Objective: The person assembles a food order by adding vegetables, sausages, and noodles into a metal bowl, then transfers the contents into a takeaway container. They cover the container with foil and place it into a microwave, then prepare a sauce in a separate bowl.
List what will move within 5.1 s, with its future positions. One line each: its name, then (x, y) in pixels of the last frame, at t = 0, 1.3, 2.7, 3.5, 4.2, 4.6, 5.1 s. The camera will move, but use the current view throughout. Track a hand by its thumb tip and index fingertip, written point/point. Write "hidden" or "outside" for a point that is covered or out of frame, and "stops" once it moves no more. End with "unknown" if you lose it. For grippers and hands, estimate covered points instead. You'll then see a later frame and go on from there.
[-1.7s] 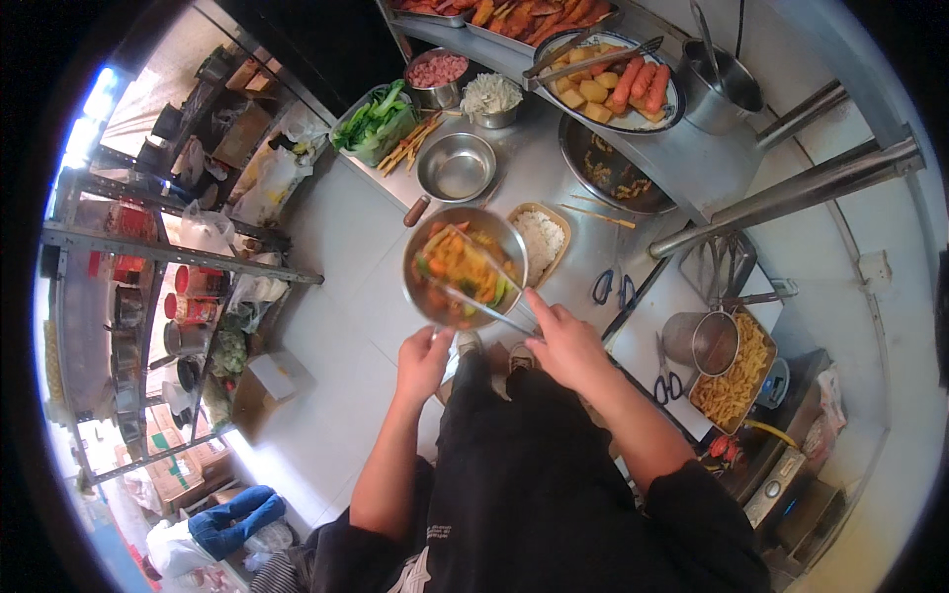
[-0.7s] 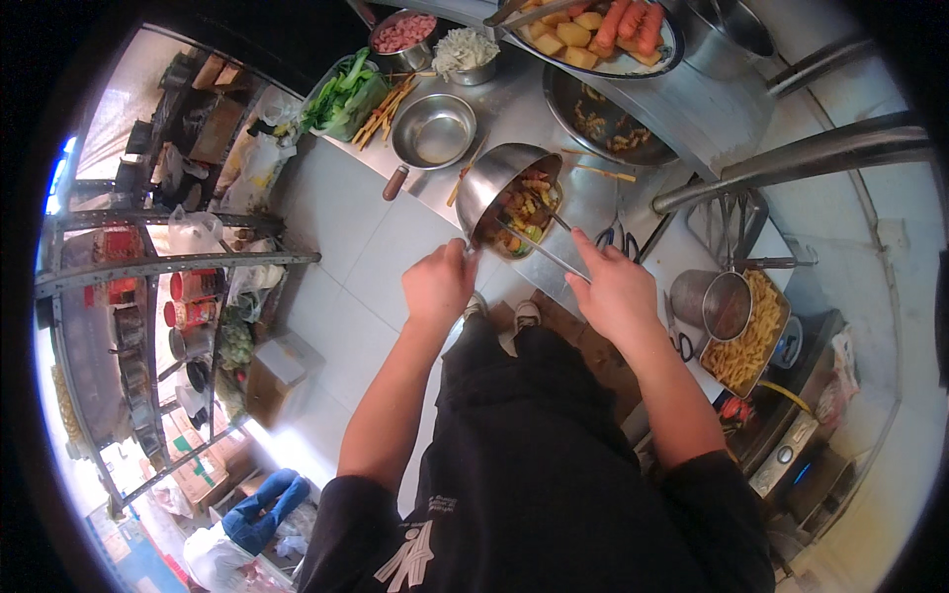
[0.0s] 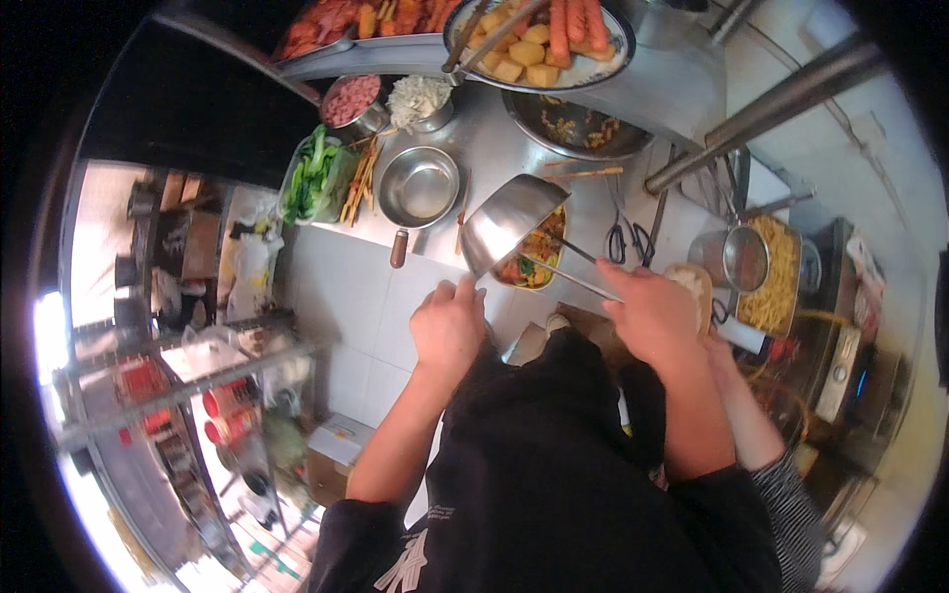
steel bowl with wooden handle: (513, 224) (477, 200) (500, 198) (497, 191) (528, 207) (465, 181) (429, 191)
metal tongs: (571, 267) (573, 265) (575, 269) (533, 278) (554, 275) (567, 290) (567, 268)
left hand: (479, 295)/(470, 285) (450, 274)/(441, 264) (459, 272)/(450, 259) (455, 267)/(447, 256) (468, 268)/(462, 255) (437, 257)/(427, 245) (411, 270)/(403, 262)
right hand: (608, 302)/(602, 259) (607, 318)/(608, 278) (604, 311)/(599, 272) (566, 336)/(572, 295) (583, 327)/(583, 290) (598, 341)/(599, 310) (596, 318)/(597, 282)

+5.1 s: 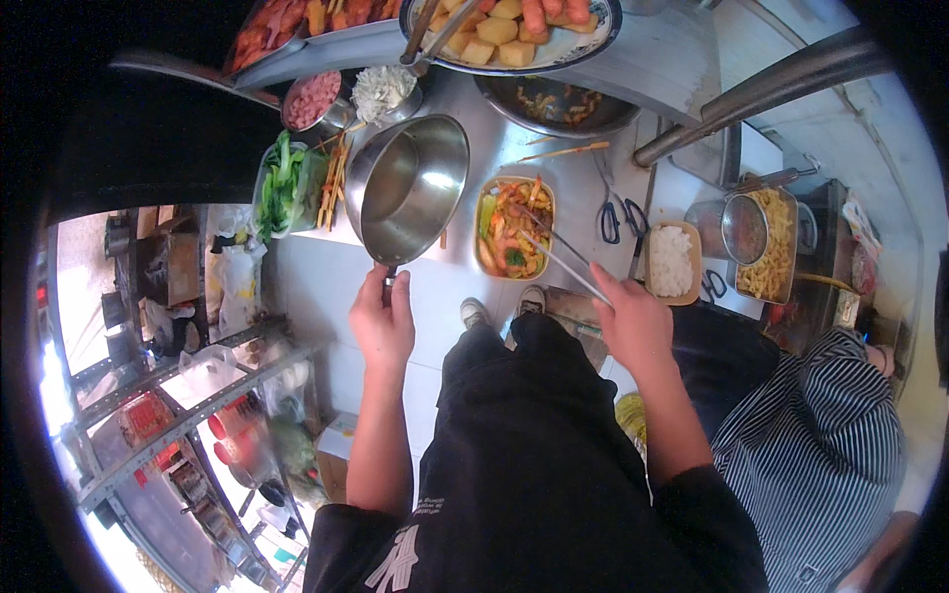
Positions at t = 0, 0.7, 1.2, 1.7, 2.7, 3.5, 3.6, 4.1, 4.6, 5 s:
steel bowl with wooden handle: (409, 188) (406, 200) (397, 208) (380, 225) (480, 204) (411, 192) (397, 245) (424, 262) (429, 212) (436, 169)
metal tongs: (564, 255) (573, 228) (572, 220) (584, 233) (494, 216) (612, 230) (618, 244) (503, 248) (465, 243) (439, 193)
left hand: (401, 276)/(391, 267) (407, 290)/(395, 283) (401, 292)/(392, 287) (391, 305)/(387, 300) (450, 286)/(455, 295) (392, 271)/(398, 281) (390, 326)/(399, 340) (417, 323)/(429, 330) (423, 271)/(434, 278) (407, 230)/(425, 235)
right hand: (598, 305)/(596, 267) (619, 274)/(611, 239) (626, 260)/(615, 223) (633, 281)/(621, 244) (573, 254)/(549, 222) (679, 283)/(668, 240) (670, 304)/(667, 259) (543, 299)/(546, 259) (500, 305)/(516, 260) (434, 258)/(469, 218)

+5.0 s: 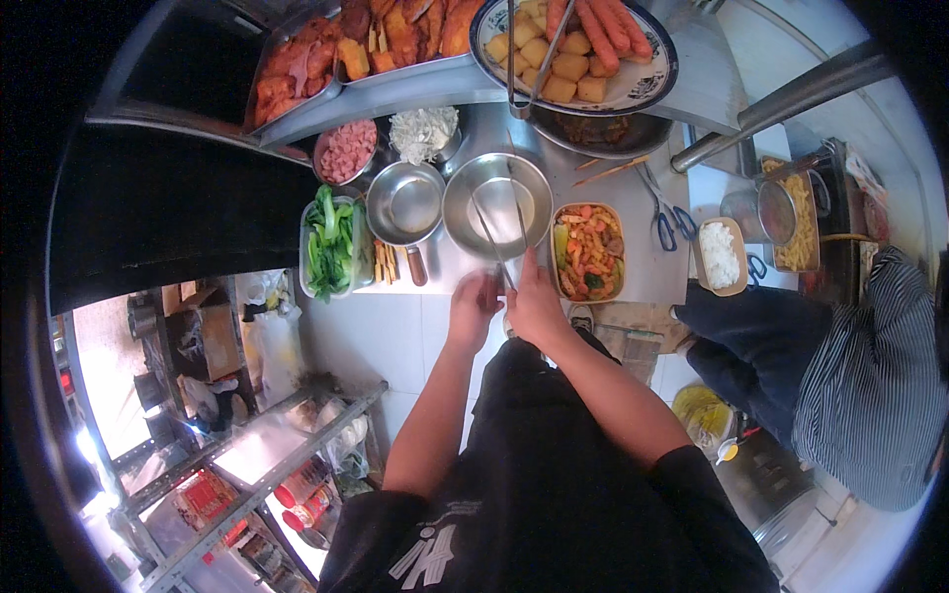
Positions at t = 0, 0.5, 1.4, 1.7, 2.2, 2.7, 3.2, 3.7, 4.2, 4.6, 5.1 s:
silver foil pouch: hidden hidden (774, 197) (692, 255) (689, 246) (706, 245) (669, 238) (672, 228) (693, 241) (681, 238) (690, 272)
left hand: (476, 271)/(492, 273) (453, 426)/(443, 416) (592, 383)/(596, 348) (663, 327)/(643, 275) (671, 332)/(645, 271) (680, 338)/(655, 275) (649, 327)/(616, 266) (649, 293)/(615, 236) (663, 302)/(635, 243) (656, 310)/(626, 251) (637, 355)/(619, 296)
right hand: (509, 294)/(535, 250) (563, 248)/(575, 216) (827, 226)/(818, 269) (725, 260)/(727, 272) (725, 248)/(731, 256) (739, 252)/(745, 257) (701, 243)/(706, 248) (700, 228)/(706, 237) (725, 236)/(729, 250) (714, 238)/(716, 246) (722, 278)/(719, 295)

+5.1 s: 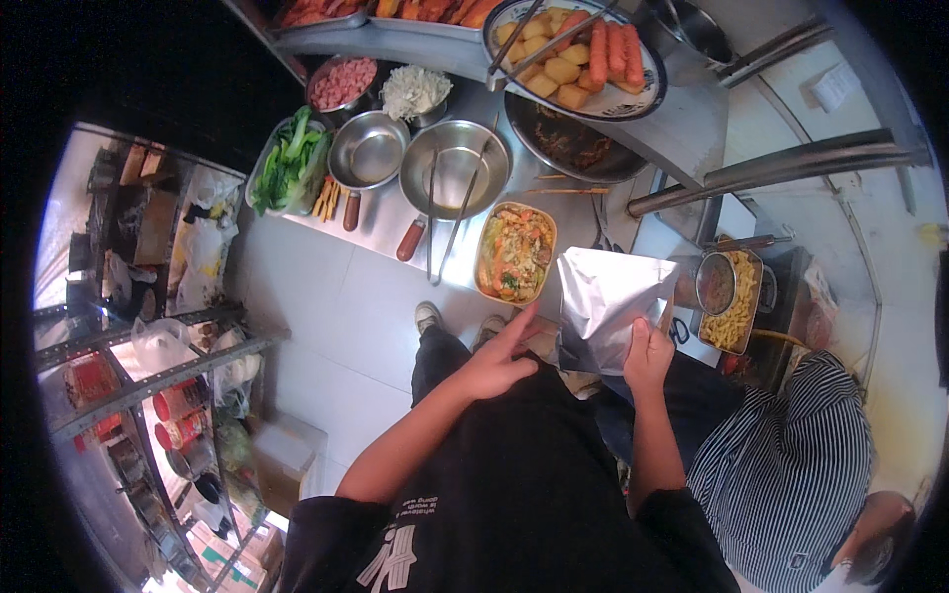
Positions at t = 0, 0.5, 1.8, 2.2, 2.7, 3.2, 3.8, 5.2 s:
metal tongs: (448, 218) (448, 218) (448, 218) (448, 218) (448, 218) (448, 218) (448, 218) (452, 198)
kraft takeaway container: (515, 254) (515, 254) (523, 263) (511, 280) hidden hidden hidden hidden
left hand: (531, 367)/(532, 305) (482, 343)/(493, 302) (488, 269)/(490, 269) (440, 306)/(454, 303) unknown

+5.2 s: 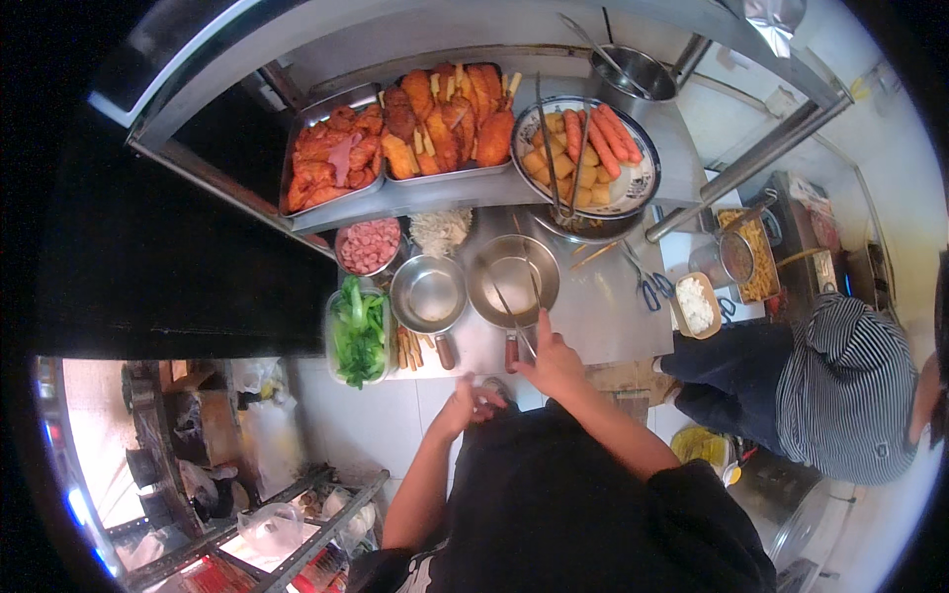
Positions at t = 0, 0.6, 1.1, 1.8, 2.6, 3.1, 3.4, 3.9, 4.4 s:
steel bowl with wooden handle: (513, 280) (541, 297) (608, 322) (610, 319) outside outside outside outside outside
metal tongs: (517, 304) (585, 316) (622, 319) (619, 323) outside outside outside outside outside
left hand: (471, 376)/(492, 389) (506, 348)/(513, 377) (559, 384)/(570, 406) (566, 383)/(578, 399) outside outside outside outside outside
right hand: (524, 362)/(550, 315) (611, 360)/(615, 323) (657, 352)/(648, 317) (664, 353)/(651, 325) (487, 508)/(496, 498) outside outside outside outside

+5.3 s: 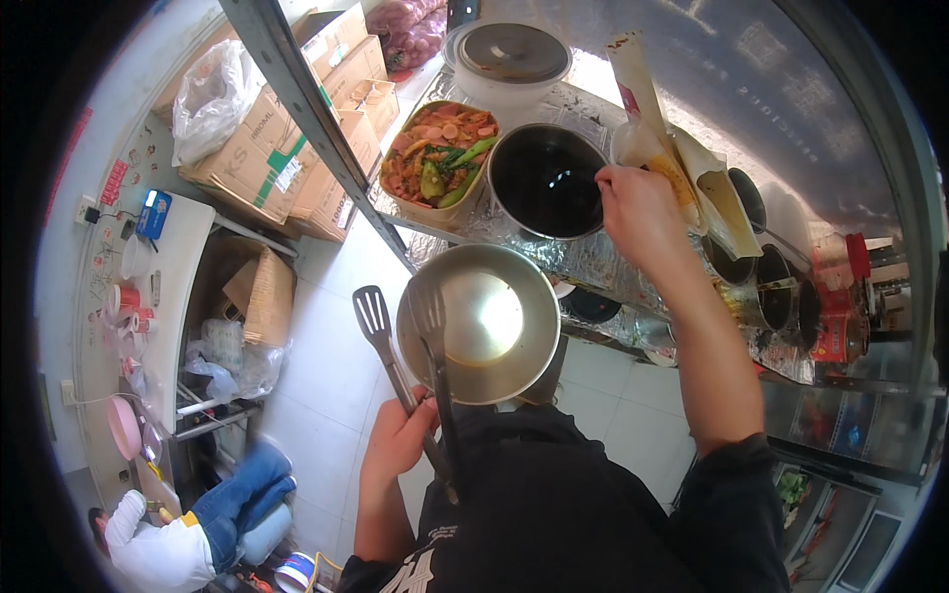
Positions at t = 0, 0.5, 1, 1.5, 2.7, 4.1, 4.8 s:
metal sauce spoon: (590, 179) (558, 165) (575, 205) (583, 191) (578, 217) (587, 208) (592, 211)
left hand: (432, 397)/(434, 419) (428, 402)/(439, 410) (433, 397)/(445, 406) (439, 394)/(443, 409) (441, 396)/(444, 414) (440, 401)/(451, 406) (441, 403)/(454, 407)
right hand: (598, 184)/(596, 180) (554, 156)/(551, 153) (572, 210)/(567, 208) (595, 198)/(590, 197) (617, 218)/(604, 216) (633, 204)/(619, 204) (643, 208)/(629, 208)

